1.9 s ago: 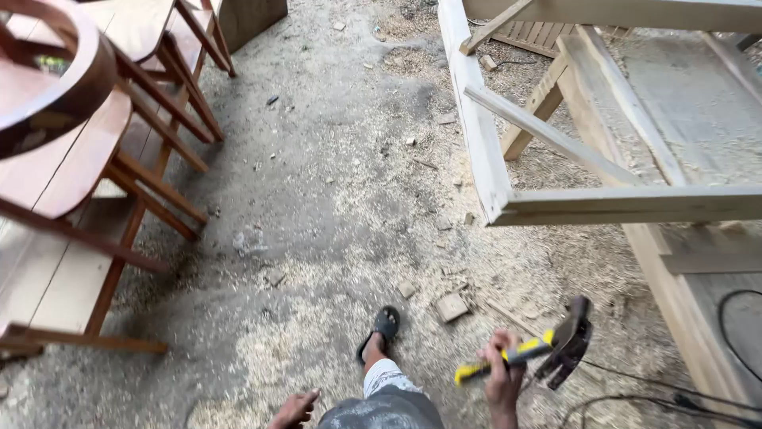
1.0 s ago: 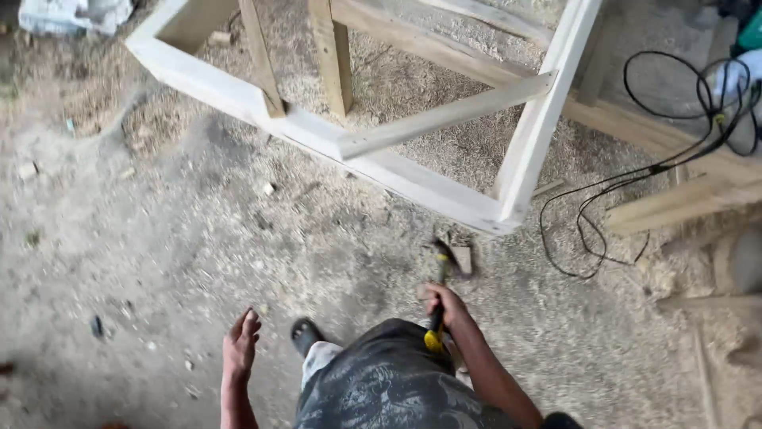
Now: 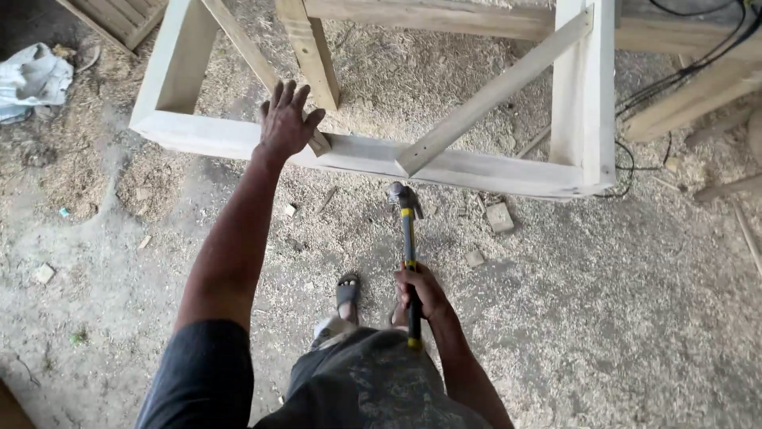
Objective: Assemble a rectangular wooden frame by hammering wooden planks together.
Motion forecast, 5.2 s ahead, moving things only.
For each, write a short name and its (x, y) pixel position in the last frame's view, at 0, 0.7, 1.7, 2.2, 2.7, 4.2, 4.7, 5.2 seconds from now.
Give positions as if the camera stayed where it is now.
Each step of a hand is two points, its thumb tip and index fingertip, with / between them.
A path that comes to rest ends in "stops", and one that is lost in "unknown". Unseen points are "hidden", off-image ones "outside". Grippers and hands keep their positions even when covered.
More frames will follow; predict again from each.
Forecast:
claw hammer with yellow and black handle: (410, 256) (397, 260) (434, 306) (384, 329) (423, 316) (446, 145) (446, 149) (431, 145)
left hand: (322, 115)/(304, 88) (315, 103)/(305, 80) (320, 118)/(315, 91) (313, 114)/(310, 86) (322, 114)/(316, 90) (323, 142)/(280, 124) (327, 150)/(287, 128) (326, 159)/(284, 133)
right hand: (397, 276)/(401, 275) (382, 263)/(383, 273) (428, 298)/(431, 310) (392, 323)/(383, 322) (417, 310)/(415, 322) (380, 63)/(398, 74) (372, 98)/(386, 104) (360, 96)/(375, 97)

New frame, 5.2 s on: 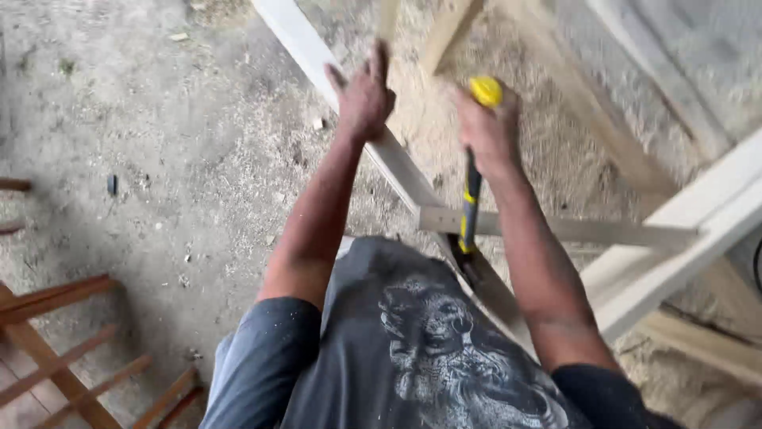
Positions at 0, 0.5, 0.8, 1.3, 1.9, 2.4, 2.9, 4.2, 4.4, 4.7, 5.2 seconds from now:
claw hammer with yellow and black handle: (473, 191) (477, 181) (471, 141) (561, 317) (532, 391) (537, 379) (559, 241) (499, 258) (491, 267) (499, 255) (506, 237)
left hand: (384, 112)/(366, 58) (388, 85)/(374, 24) (389, 77)/(375, 19) (393, 79)/(374, 25) (448, 213)/(453, 178) (451, 206)/(451, 167) (441, 199)/(452, 164) (450, 194)/(449, 122) (450, 195)/(452, 123) (452, 206)/(460, 163) (445, 209)/(454, 159)
right hand: (451, 92)/(463, 105) (466, 91)/(475, 94) (443, 32)/(454, 47) (660, 317)/(642, 328) (604, 385)/(600, 395) (615, 373)/(610, 380) (722, 249)/(707, 255) (528, 349)/(511, 334) (507, 356)/(495, 335) (529, 311)/(520, 321) (575, 320)/(557, 298)

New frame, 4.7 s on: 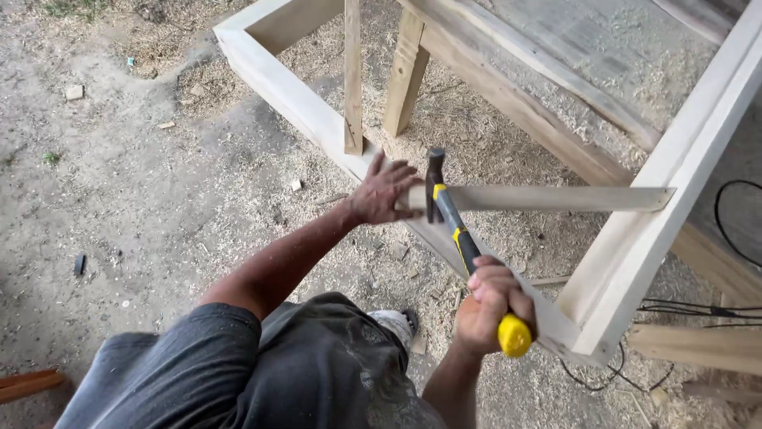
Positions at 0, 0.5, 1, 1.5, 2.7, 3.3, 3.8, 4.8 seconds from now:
claw hammer with yellow and black handle: (463, 242) (467, 226) (459, 237) (449, 160) (485, 226) (477, 273) (474, 265) (470, 135)
left hand: (420, 218)/(422, 178) (414, 221)/(416, 175) (419, 195)/(415, 142) (410, 225)/(409, 187) (418, 218)/(426, 196) (417, 206)/(428, 188) (416, 202)/(426, 184) (409, 202)/(416, 194)
right hand: (498, 290)/(491, 300) (538, 289)/(521, 274) (501, 307)/(490, 313) (479, 102)/(487, 127) (541, 268)/(532, 269) (501, 362)/(503, 342) (494, 344)/(495, 333) (491, 62)/(483, 83)

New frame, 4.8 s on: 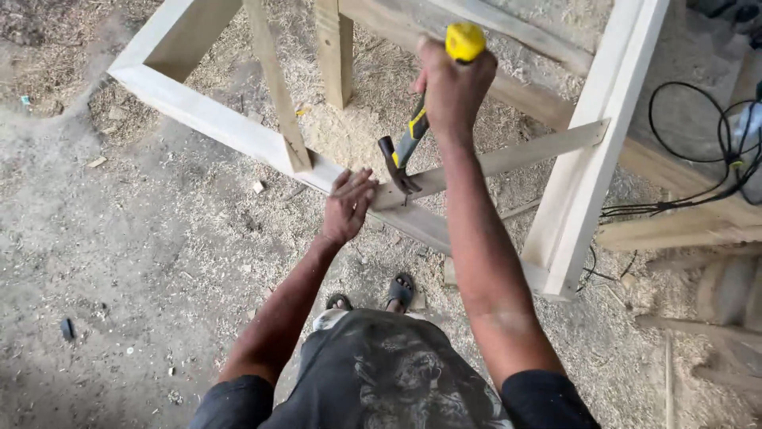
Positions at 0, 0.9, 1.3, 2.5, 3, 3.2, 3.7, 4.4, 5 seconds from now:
claw hammer with yellow and black handle: (420, 122) outside outside (626, 413) outside (704, 328) (571, 258) (515, 234) (520, 234)
short pale wooden brace plank: (494, 163) (494, 163) (494, 163) (494, 163) (494, 163) (494, 163) (541, 174) (543, 187) (549, 182)
left hand: (370, 192)/(376, 182) (689, 374)/(699, 383) (732, 363)/(737, 362) (647, 351)/(640, 329) (563, 273)/(558, 246) (479, 230)/(482, 169) (468, 223)/(482, 173) (462, 235)/(486, 184) (471, 224)/(499, 174)
right hand: (426, 45)/(423, 67) outside outside outside (740, 375)/(748, 361) (666, 347)/(668, 335) (559, 277)/(546, 263) (490, 263)/(509, 263) (489, 271)/(509, 266)

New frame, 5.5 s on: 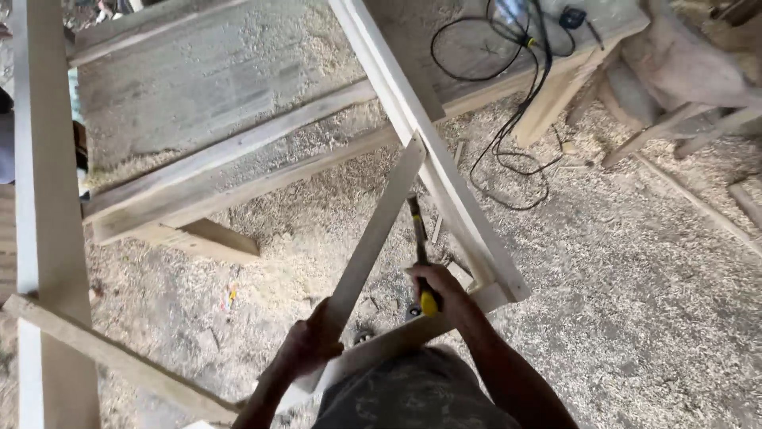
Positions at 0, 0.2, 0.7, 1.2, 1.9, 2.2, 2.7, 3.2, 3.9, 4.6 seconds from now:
claw hammer with yellow and black handle: (421, 253) (409, 242) (429, 241) (418, 261) (414, 275) (490, 293) (503, 241) (521, 236) stops
short pale wooden brace plank: (373, 244) (364, 240) (364, 231) (365, 238) (372, 251) (373, 235) (354, 278) (378, 269) (413, 272) (350, 289)
left hand: (339, 349)/(330, 295) (338, 339)/(324, 308) (336, 324)/(328, 311) (335, 329)/(328, 310) (341, 349)/(342, 325) (339, 316)/(382, 303) (339, 241)/(389, 236) (338, 348)/(349, 292) (373, 363)/(378, 303) (324, 360)/(298, 340)
right hand: (407, 269)/(414, 276) (397, 245)/(404, 251) (408, 256)/(415, 261) (412, 258)/(417, 266) (407, 273)/(415, 285) (473, 343)/(480, 326) (485, 274)/(507, 262) (496, 272)/(521, 263) (497, 270)/(517, 262) (501, 271)/(523, 258)

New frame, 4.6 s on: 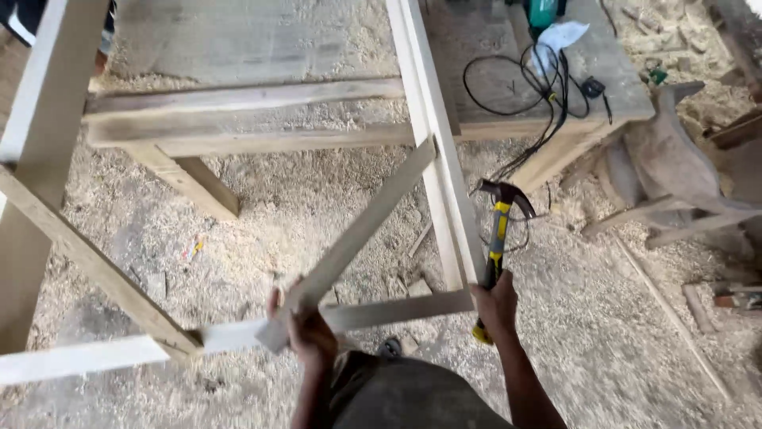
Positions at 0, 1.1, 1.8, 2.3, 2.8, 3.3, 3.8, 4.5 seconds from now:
claw hammer with yellow and black handle: (495, 256) (507, 263) (523, 156) (460, 208) (361, 135) (375, 142) (348, 154) (332, 181)
short pale wooden brace plank: (355, 236) (357, 13) (217, 236) (242, 254) (219, 260) (229, 259) (233, 256) (250, 244)
left hand: (298, 306)/(276, 283) outside (176, 230)/(161, 230) (254, 240)/(244, 241) (229, 243)/(226, 246) (239, 245)/(230, 247) (243, 243)/(234, 243) (260, 232)/(250, 228)
right hand: (471, 281)/(493, 276) (482, 286)/(503, 279) (527, 166)/(527, 128) (466, 185)/(468, 179) (326, 73)/(341, 55) (326, 84)/(342, 79) (288, 132)/(301, 119) (295, 206)/(305, 211)

